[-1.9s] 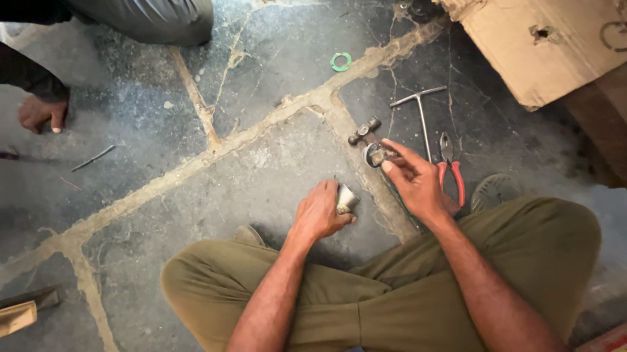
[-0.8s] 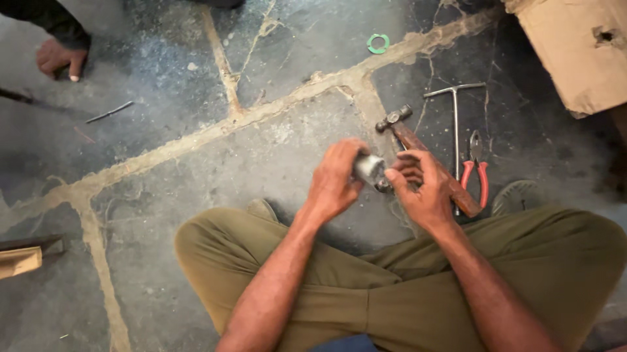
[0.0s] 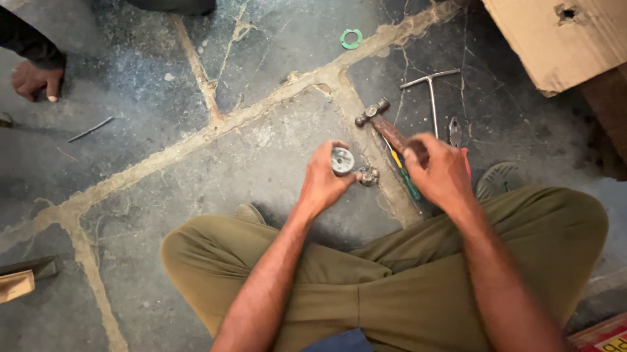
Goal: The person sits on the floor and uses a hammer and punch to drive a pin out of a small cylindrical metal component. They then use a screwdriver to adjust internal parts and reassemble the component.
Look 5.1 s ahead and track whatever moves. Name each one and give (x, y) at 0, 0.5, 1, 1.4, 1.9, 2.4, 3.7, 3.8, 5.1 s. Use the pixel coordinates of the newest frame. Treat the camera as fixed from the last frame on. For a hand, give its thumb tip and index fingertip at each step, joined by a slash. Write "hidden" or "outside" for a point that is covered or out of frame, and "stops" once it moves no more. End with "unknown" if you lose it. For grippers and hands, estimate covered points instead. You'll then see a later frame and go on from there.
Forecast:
silver cylindrical metal component: (341, 161) (337, 161) (331, 157) (336, 161) (323, 153) (328, 147) (328, 152) (328, 154) (333, 166)
green and yellow screwdriver: (400, 165) (390, 163) (359, 176) (363, 177) (348, 179) (365, 168) (354, 179) (354, 180) (369, 192)
left hand: (358, 176)/(343, 149) (363, 172)/(341, 147) (354, 163)/(334, 146) (349, 166)/(337, 147) (342, 154)/(319, 136) (350, 152)/(315, 127) (344, 154)/(325, 145) (342, 156)/(323, 147) (354, 178)/(337, 157)
right hand: (407, 157)/(409, 147) (397, 172)/(402, 157) (367, 193)/(361, 174) (364, 188)/(364, 172) (350, 190)/(359, 164) (366, 175)/(369, 153) (352, 184)/(362, 155) (352, 183)/(367, 155) (364, 198)/(356, 189)

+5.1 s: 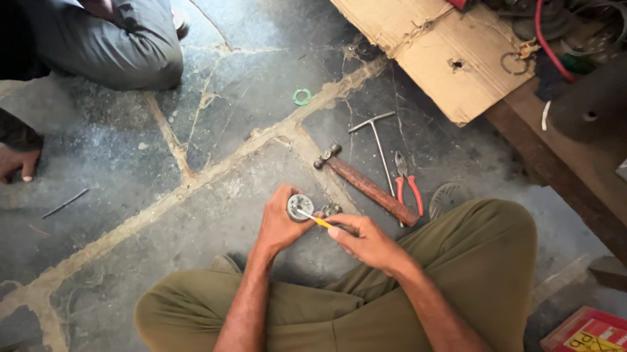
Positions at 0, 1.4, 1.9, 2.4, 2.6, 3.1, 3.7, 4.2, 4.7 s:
silver cylindrical metal component: (300, 207) (307, 203) (304, 199) (304, 200) (306, 200) (317, 205) (315, 203) (304, 199) (296, 206)
green and yellow screwdriver: (326, 225) (470, 7) (350, 203) (330, 218) (329, 217) (341, 199) (334, 219) (349, 200) (359, 188)
left hand: (320, 215)/(302, 198) (325, 203)/(306, 193) (330, 201)/(310, 187) (330, 202)/(308, 188) (331, 202)/(309, 188) (339, 208)/(322, 194) (330, 205)/(314, 190) (332, 200)/(311, 186) (305, 218)/(296, 195)
right hand: (330, 232)/(323, 225) (463, 28)/outside (352, 214)/(355, 193) (338, 231)/(330, 211) (335, 231)/(329, 210) (343, 208)/(343, 190) (336, 228)/(332, 209) (350, 209)/(352, 192) (365, 198)/(366, 184)

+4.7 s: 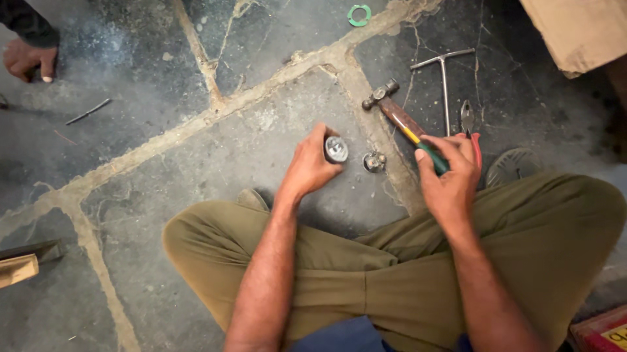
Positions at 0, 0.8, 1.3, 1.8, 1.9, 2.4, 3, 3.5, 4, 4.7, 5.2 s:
silver cylindrical metal component: (335, 150) (339, 142) (329, 138) (325, 140) (326, 141) (332, 145) (332, 145) (332, 145) (332, 145) (334, 155) (333, 157)
green and yellow screwdriver: (415, 140) (381, 132) (364, 130) (358, 139) (366, 139) (417, 161) (402, 161) (413, 156) stops
thin metal punch rod: (88, 111) (88, 111) (88, 111) (88, 111) (88, 111) (88, 111) (89, 113) (152, 139) (394, 155) (407, 136) (369, 156)
left hand: (341, 163)/(335, 137) (331, 153)/(342, 134) (346, 145)/(350, 131) (347, 149)/(355, 134) (356, 151)/(362, 139) (248, 87)/(223, 58) (121, 101)/(99, 98) (149, 142)/(130, 131) (365, 171)/(365, 145) (333, 174)/(333, 141) (333, 174)/(335, 142)
right hand: (420, 152)/(426, 136) (357, 137)/(373, 124) (363, 140)/(384, 101) (407, 145)/(418, 118) (402, 142)/(417, 113) (435, 130)/(450, 136) (424, 153)/(451, 157) (396, 153)/(428, 150) (389, 139)/(381, 149) (407, 127)/(403, 131) (362, 157)/(365, 153)

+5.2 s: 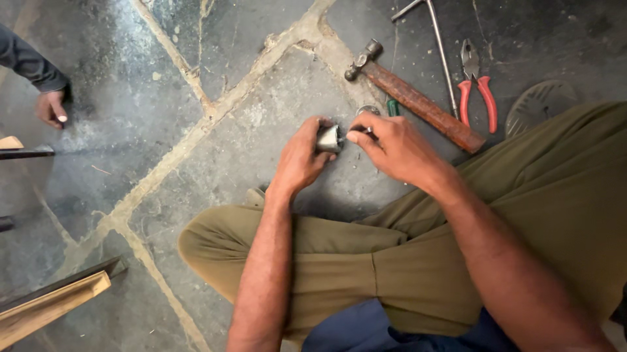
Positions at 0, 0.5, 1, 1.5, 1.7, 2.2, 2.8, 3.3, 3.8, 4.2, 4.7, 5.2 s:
ball-peen hammer with wooden handle: (414, 102) (414, 102) (410, 97) (399, 91) (427, 104) (432, 154) (380, 149) (413, 90) (407, 109) stops
thin metal punch rod: (357, 134) (346, 124) (336, 110) (339, 112) (342, 114) (340, 115) (341, 115) (353, 160) (348, 146) (357, 151) (362, 132) (355, 150)
left hand: (333, 157)/(327, 123) (344, 137)/(339, 112) (342, 123)/(346, 113) (342, 125)/(342, 118) (344, 126)/(344, 118) (345, 126)/(344, 119) (347, 127)/(347, 115) (336, 149)/(328, 123) (347, 138)/(322, 111) (346, 164)/(335, 143) (356, 144)/(333, 122) (357, 148)/(342, 133)
right hand: (350, 135)/(355, 129) (341, 129)/(346, 123) (379, 103)/(395, 70) (390, 90)/(401, 67) (408, 136)/(429, 90) (398, 168)/(432, 109) (370, 163)/(378, 112) (404, 100)/(411, 61) (356, 157)/(358, 150) (361, 164)/(378, 159) (378, 143)/(367, 125) (375, 165)/(351, 142)

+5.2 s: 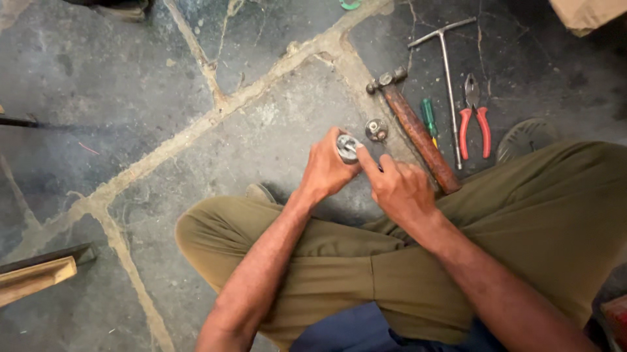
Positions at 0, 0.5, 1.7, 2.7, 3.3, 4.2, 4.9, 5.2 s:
silver cylindrical metal component: (348, 148) (353, 145) (352, 151) (343, 134) (350, 141) (345, 135) (344, 147) (344, 151)
thin metal punch rod: (363, 156) (370, 153) (379, 153) (366, 154) (393, 140) (375, 133) (370, 137) (366, 144)
left hand: (363, 157)/(350, 141) (367, 158)/(352, 140) (370, 157)/(352, 130) (367, 145)/(346, 120) (357, 158)/(357, 124) (342, 150)/(349, 122) (336, 164)/(347, 136) (339, 167)/(346, 141)
right hand: (379, 175)/(360, 149) (370, 161)/(370, 146) (380, 160)/(376, 145) (379, 165)/(368, 148) (396, 143)/(403, 132) (380, 136)/(378, 123) (376, 141)/(374, 129) (370, 148)/(367, 139)

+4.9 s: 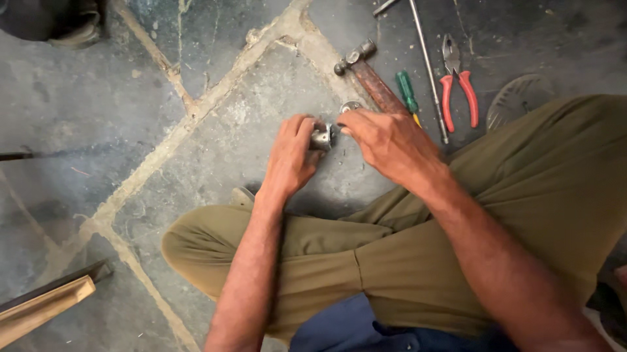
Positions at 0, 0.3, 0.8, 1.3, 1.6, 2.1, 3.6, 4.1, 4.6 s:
ball-peen hammer with wooden handle: (388, 102) (388, 102) (388, 102) (388, 102) (388, 102) (388, 102) (401, 168) (431, 167) (398, 162)
left hand: (316, 156)/(320, 127) (320, 158)/(321, 131) (320, 134)/(324, 120) (332, 147)/(333, 139) (333, 144)/(333, 136) (334, 143)/(336, 132) (331, 144)/(336, 133) (333, 145)/(335, 136) (331, 136)/(330, 126)
right hand: (347, 131)/(342, 118) (343, 138)/(338, 129) (348, 136)/(334, 128) (343, 149)/(333, 117) (401, 92)/(423, 51) (378, 97)/(406, 77) (391, 185)/(412, 145) (413, 184)/(440, 142) (388, 175)/(405, 137)

